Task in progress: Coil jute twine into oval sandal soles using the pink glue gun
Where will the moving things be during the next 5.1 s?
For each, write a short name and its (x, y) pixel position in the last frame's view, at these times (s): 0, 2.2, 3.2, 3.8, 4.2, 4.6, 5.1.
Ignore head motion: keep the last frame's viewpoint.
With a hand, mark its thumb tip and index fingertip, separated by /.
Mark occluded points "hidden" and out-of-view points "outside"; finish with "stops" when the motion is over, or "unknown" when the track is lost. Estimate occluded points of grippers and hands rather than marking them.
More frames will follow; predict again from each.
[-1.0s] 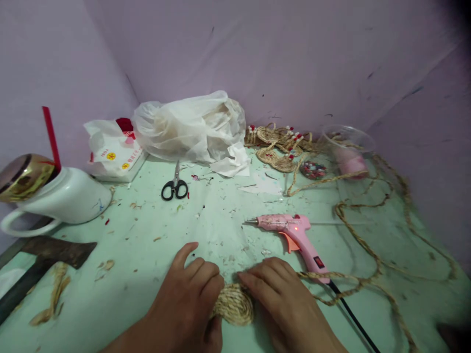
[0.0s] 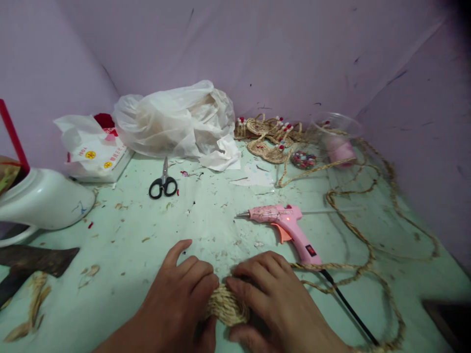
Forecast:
oval coiled jute sole: (225, 303) (164, 232) (186, 256) (198, 268) (211, 285) (218, 279) (206, 275)
clear plastic cup of beads: (320, 145) (320, 145) (320, 145) (317, 143) (230, 148) (156, 153) (128, 151)
long braided jute twine: (368, 255) (312, 203) (302, 184) (298, 176) stops
left hand: (208, 305)/(221, 294) (166, 236)/(160, 221) unknown
right hand: (225, 334)/(224, 284) (324, 245)/(321, 223) unknown

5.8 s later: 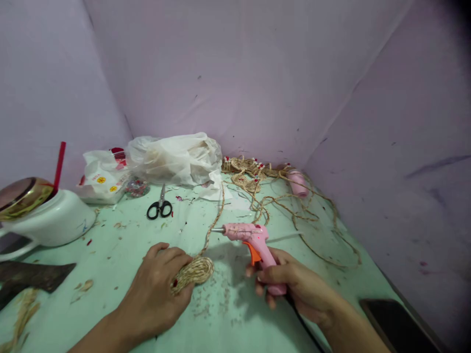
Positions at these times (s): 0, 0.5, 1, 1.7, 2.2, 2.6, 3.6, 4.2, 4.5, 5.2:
oval coiled jute sole: (193, 273) (195, 276) (203, 276) (204, 277) (200, 270) (197, 266) (189, 265) (189, 266) (190, 269) (190, 263)
pink glue gun: (255, 240) (270, 262) (264, 269) stops
left hand: (185, 276)/(194, 263) (186, 282)/(197, 267) (191, 281)/(203, 269) (193, 281)/(205, 269) (189, 273)/(199, 262) (186, 268)/(196, 259) (186, 271)/(190, 252) (186, 271)/(191, 254) (187, 274)/(193, 254) (191, 267)/(191, 257)
right hand: (256, 275)/(248, 264) (271, 278)/(264, 289) (267, 288)/(254, 280) (264, 288)/(254, 295) (266, 284)/(260, 294) (268, 282)/(266, 299) (269, 286)/(259, 288) (268, 288)/(254, 281) (268, 282)/(263, 290) (266, 286)/(258, 287)

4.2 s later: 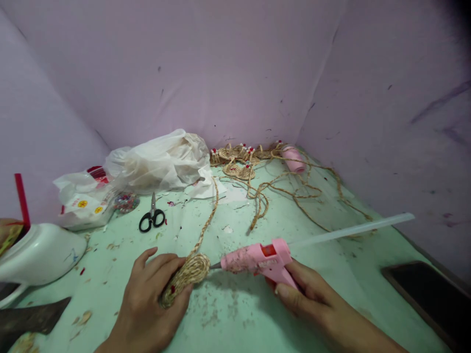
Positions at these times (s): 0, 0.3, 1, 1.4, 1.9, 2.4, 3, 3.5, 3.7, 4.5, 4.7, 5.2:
oval coiled jute sole: (187, 276) (188, 279) (187, 273) (189, 274) (191, 272) (186, 279) (189, 294) (180, 290) (181, 291) (197, 295) (198, 295) (196, 288)
pink glue gun: (266, 262) (268, 258) (266, 261) (266, 261) (263, 264) (285, 222) (274, 216) stops
left hand: (185, 282)/(186, 263) (187, 285)/(189, 263) (189, 277)/(186, 266) (191, 278)/(189, 270) (194, 275)/(192, 269) (184, 285)/(184, 271) (180, 300)/(190, 283) (173, 297)/(180, 282) (173, 300)/(181, 283) (189, 307)/(195, 298) (190, 304)/(197, 290) (190, 295)/(196, 283)
right hand: (273, 284)/(258, 277) (271, 278)/(269, 286) (270, 282)/(264, 283) (268, 282)/(258, 280) (269, 288)/(255, 282) (282, 231)/(285, 246) (245, 215)/(229, 212) (212, 228)/(220, 235) (234, 240)/(209, 242) (243, 288)/(221, 281) (242, 289)/(226, 294) (232, 302)/(224, 311)

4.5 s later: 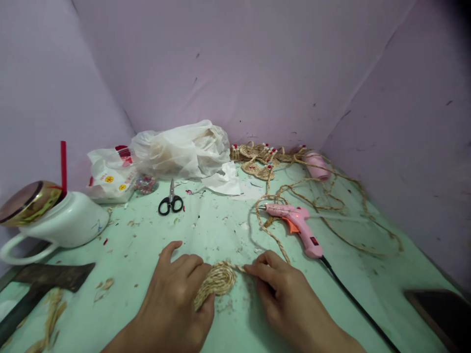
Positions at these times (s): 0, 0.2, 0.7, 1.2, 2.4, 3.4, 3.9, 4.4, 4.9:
oval coiled jute sole: (216, 281) (217, 281) (216, 275) (219, 276) (219, 278) (227, 278) (223, 282) (223, 283) (212, 288)
left hand: (209, 291)/(215, 284) (209, 289)/(216, 277) (210, 280)/(216, 270) (215, 280)/(218, 278) (214, 285)/(221, 283) (220, 297)/(224, 288) (217, 297)/(221, 283) (215, 296)/(217, 288) (212, 298)/(214, 292)
right hand: (260, 283)/(237, 273) (259, 283)/(242, 286) (249, 294)/(240, 301) (241, 299)/(232, 300) (240, 311)/(231, 319) (246, 290)/(219, 272) (241, 293)/(215, 270) (240, 296)/(216, 271) (232, 299)/(215, 283)

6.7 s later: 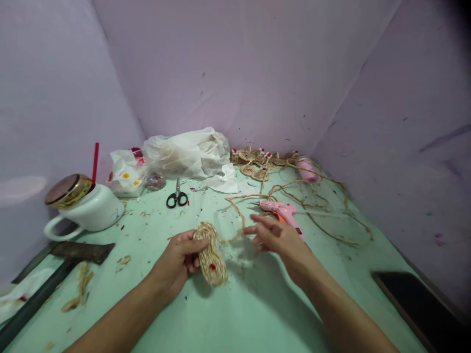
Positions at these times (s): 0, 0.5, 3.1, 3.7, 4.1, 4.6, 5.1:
oval coiled jute sole: (210, 254) (200, 237) (207, 241) (202, 238) (200, 236) (197, 233) (192, 229)
pink glue gun: (284, 212) (283, 213) hidden (269, 252) (270, 253) (270, 254) (266, 244)
left hand: (213, 242)/(207, 246) (196, 229)/(191, 230) (207, 234)/(202, 235) (203, 231)/(199, 230) (200, 227)/(196, 228) (197, 226)/(192, 227) (192, 222)/(187, 223)
right hand: (253, 221)/(249, 216) (284, 230)/(291, 227) unknown

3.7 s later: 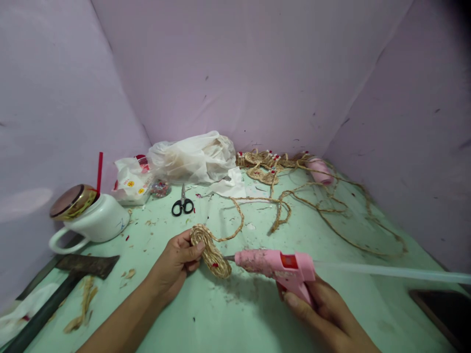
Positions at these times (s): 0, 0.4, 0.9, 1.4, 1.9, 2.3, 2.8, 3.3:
oval coiled jute sole: (210, 251) (207, 249) (204, 246) (198, 241) (209, 258) (208, 258) (209, 253) (221, 281)
pink glue gun: (286, 268) (286, 268) (287, 269) (282, 258) (272, 232) (270, 229) (266, 225) (266, 225)
left hand: (211, 244)/(206, 242) (207, 240)/(202, 240) (204, 238)/(199, 239) (198, 233)/(193, 234) (208, 246)/(204, 247) (206, 244)/(203, 247) (208, 244)/(204, 247) (208, 287)/(216, 254)
right hand: (283, 288)/(273, 280) (286, 290)/(280, 293) (288, 294)/(277, 279) (283, 276)/(290, 289) (274, 226)/(272, 225) (236, 238)/(225, 239) (234, 257)/(217, 260) (250, 281)/(235, 271)

